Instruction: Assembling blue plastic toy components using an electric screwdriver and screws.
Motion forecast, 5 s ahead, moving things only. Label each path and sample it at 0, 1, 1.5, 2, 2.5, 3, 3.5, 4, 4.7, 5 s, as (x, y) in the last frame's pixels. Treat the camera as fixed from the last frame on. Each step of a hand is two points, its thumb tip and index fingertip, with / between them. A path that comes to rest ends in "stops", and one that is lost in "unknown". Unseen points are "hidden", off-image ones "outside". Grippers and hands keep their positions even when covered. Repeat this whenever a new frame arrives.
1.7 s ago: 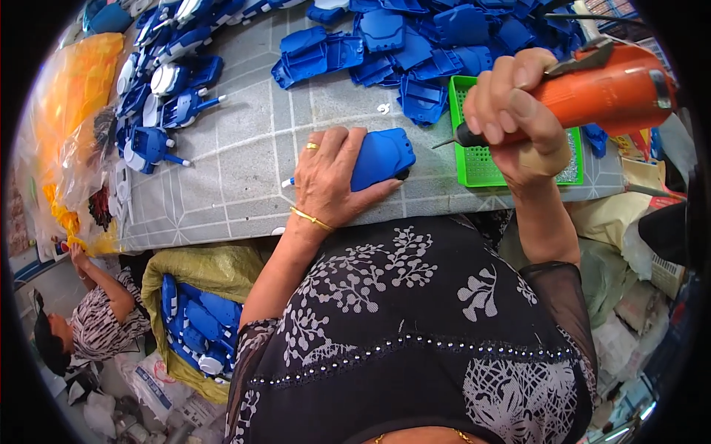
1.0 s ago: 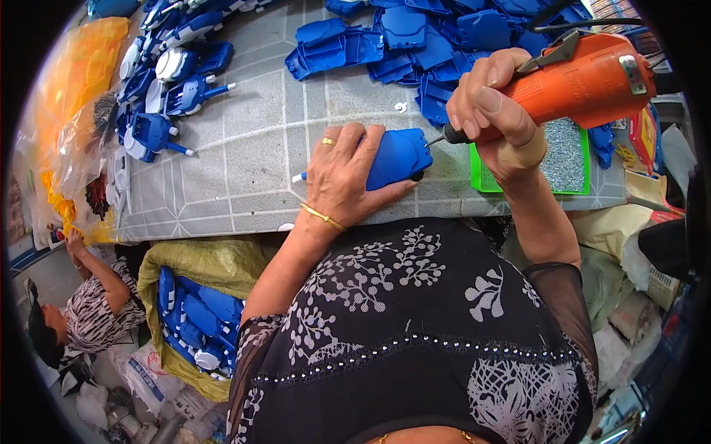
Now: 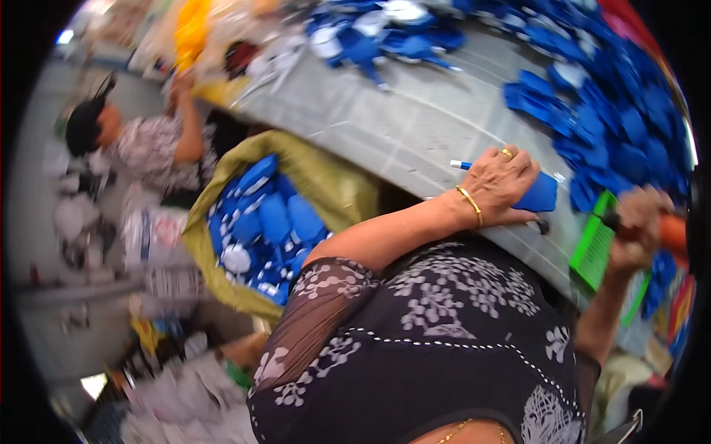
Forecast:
blue and white toy body: (418, 47) (419, 47) (494, 124) (491, 144) (503, 148) (497, 150) (510, 168) (509, 168) (521, 177) (539, 203)
blue plastic cover: hidden hidden (617, 121) (621, 104) (555, 170) (556, 164) (537, 177) (535, 178) (538, 182) (553, 210)
left hand: (532, 218)/(535, 167) (410, 62)/(425, 39) (466, 134)/(498, 137) (473, 164)/(496, 130) (554, 148)/(555, 157) (499, 174)/(502, 124) (512, 200)/(525, 146) (511, 199)/(527, 149) (519, 201)/(535, 158) (533, 228)/(554, 186)
right hand: (649, 217)/(652, 206) (664, 232)/(686, 226) (614, 127)/(617, 109) (633, 98)/(631, 89) (568, 195)/(575, 154) (556, 190)/(574, 159) (543, 204)/(553, 175) (542, 205)/(552, 176) (591, 208)/(606, 190) unknown

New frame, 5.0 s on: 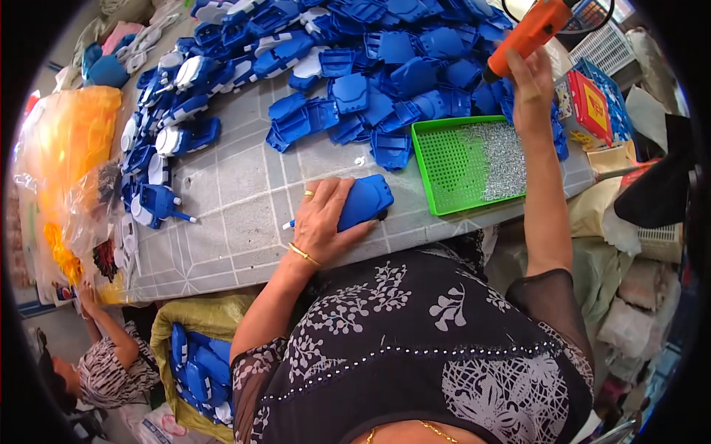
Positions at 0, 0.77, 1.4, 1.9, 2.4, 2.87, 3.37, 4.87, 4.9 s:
orange electric screwdriver: (531, 33) (533, 103) (538, 116) (532, 113) (355, 129) (331, 137) (305, 147) (354, 199) (373, 179)
blue and white toy body: (354, 204) (353, 205) (352, 205) (351, 206) (355, 203) (354, 204) (355, 203) (176, 337) (173, 349)
blue plastic cover: (371, 196) (370, 198) (369, 199) (367, 199) (371, 194) (371, 195) (372, 195) (179, 322) (175, 334)
left hand: (370, 225)/(353, 180) (367, 225)/(352, 181) (366, 226)/(351, 181) (364, 224)/(349, 181) (368, 222)/(352, 179) (369, 222)/(351, 178) (369, 222)/(352, 177) (201, 330)/(170, 322) (191, 343)/(160, 337)
right hand: (512, 51)/(518, 32) (484, 112)/(493, 115) (492, 123)/(498, 129) (505, 116)/(513, 115) (413, 131)/(423, 112) unknown

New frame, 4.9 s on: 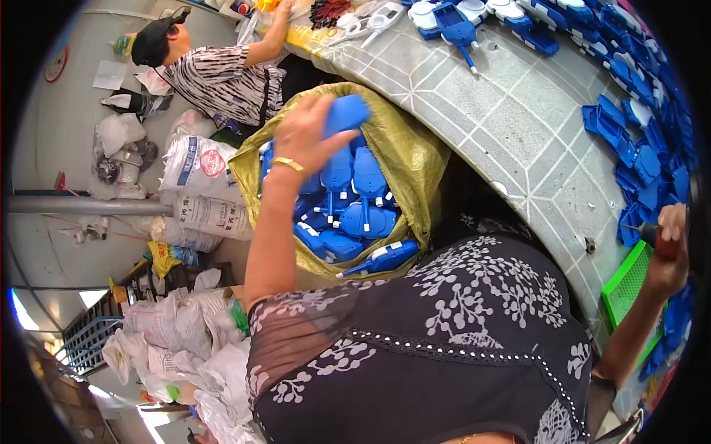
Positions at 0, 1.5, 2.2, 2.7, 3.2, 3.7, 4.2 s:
blue and white toy body: hidden (611, 65) (587, 96) (572, 192) (582, 203) (583, 204) (590, 209)
blue plastic cover: hidden hidden (607, 120) (641, 197) (603, 225) stops
left hand: (353, 133)/(333, 99) (606, 93)/(599, 57) (584, 114)/(591, 80) (562, 217)/(580, 171) (572, 232)/(599, 187) (572, 235)/(600, 194) (576, 237)/(605, 198)
right hand: (682, 233)/(677, 232) (627, 98)/(628, 76) (612, 135)/(606, 104) (647, 206)/(643, 186) (590, 249)/(605, 212) (590, 250)/(601, 215) (593, 249)/(607, 212)

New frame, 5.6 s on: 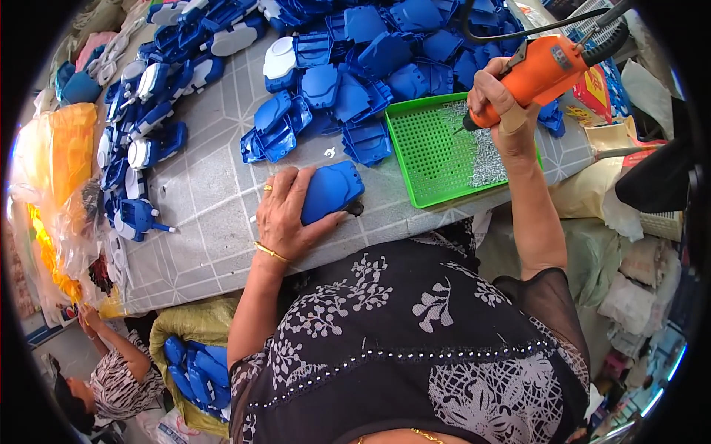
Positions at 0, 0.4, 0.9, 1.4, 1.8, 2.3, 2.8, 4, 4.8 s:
orange electric screwdriver: (533, 78) (529, 83) (365, 103) (516, 79) (518, 81) (521, 89) (523, 85) (283, 145) (310, 132)
right hand: (478, 76)/(488, 77) (478, 78)/(489, 81) (441, 77)/(465, 94) (486, 74)/(497, 88) (483, 75)/(494, 89) (488, 81)/(497, 91) (490, 81)/(499, 88) (395, 126)/(403, 114) (357, 146)/(381, 135)

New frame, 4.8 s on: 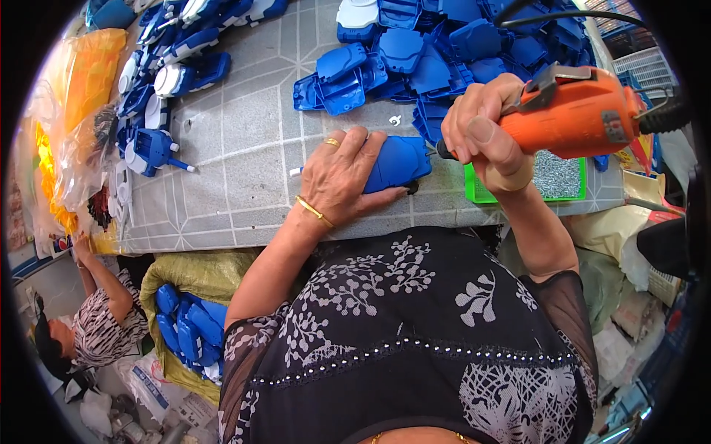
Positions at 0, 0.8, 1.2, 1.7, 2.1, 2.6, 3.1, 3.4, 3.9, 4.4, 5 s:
orange electric screwdriver: (561, 117) (543, 87) (566, 48) (615, 65) (640, 79) (640, 79) (640, 79) (640, 79) (640, 79) (640, 79) (639, 85)
blue and white toy body: (382, 164) (164, 320) (158, 322) hidden hidden hidden hidden hidden hidden hidden hidden
blue plastic cover: (405, 159) (168, 305) (164, 312) hidden hidden hidden hidden hidden hidden hidden hidden
blue and white toy body: (150, 150) (150, 150) (150, 150) (165, 141) (323, 163) (353, 166) (339, 187) (349, 174) (356, 175) (370, 172) (386, 173)
blue plastic cover: hidden hidden hidden hidden (477, 40) (476, 40) (379, 163) (403, 162) (381, 166) (392, 164) (409, 165)
left hand: (397, 189)/(381, 135) (186, 320)/(158, 306) (164, 308)/(139, 294) (167, 160)/(177, 121) (312, 194)/(345, 183) (364, 196)/(346, 136) (355, 138)/(382, 142) (376, 186)/(350, 141) (375, 196)/(360, 142) (383, 193)/(370, 142) (393, 195)/(383, 141)
right hand: (462, 126)/(484, 122) (544, 51)/(550, 60) (528, 32)/(532, 21) (568, 71)/(585, 56) (528, 107)/(535, 91) (489, 54)/(490, 36) (407, 194)/(387, 161) (425, 187)/(408, 144) (410, 184)/(387, 153) (521, 131)/(536, 121) (594, 68)/(593, 46)

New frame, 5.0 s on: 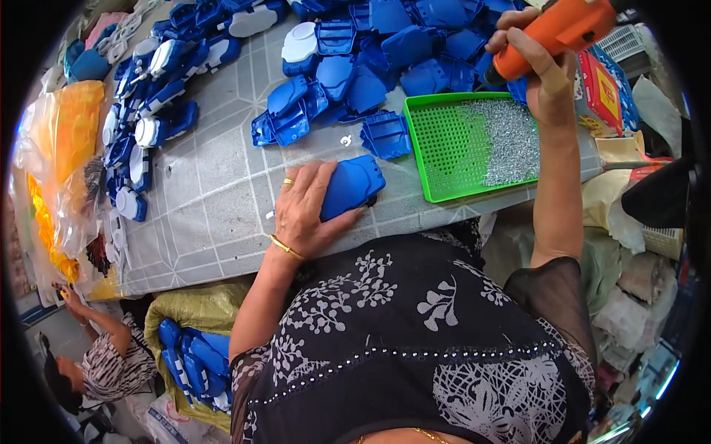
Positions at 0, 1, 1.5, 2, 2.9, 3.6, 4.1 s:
orange electric screwdriver: (553, 33) (527, 125) (485, 112) (417, 117) (404, 102) (405, 110) (508, 69)
blue and white toy body: (341, 190) (341, 189) (341, 190) (339, 189) (339, 191) (337, 191) (170, 289)
blue plastic cover: (360, 179) (361, 178) (360, 178) (359, 178) (358, 180) (354, 181) (173, 267)
left hand: (355, 210)/(334, 161) (356, 209)/(334, 162) (356, 208)/(335, 161) (358, 209)/(335, 162) (358, 208)/(334, 163) (364, 209)/(334, 162) (201, 279)/(158, 272)
right hand: (519, 39)/(515, 17) (459, 128)/(473, 127) (455, 107)/(467, 93) (417, 121)/(432, 101) (371, 133)/(388, 107) (356, 144)/(384, 135) (504, 40)/(505, 39)

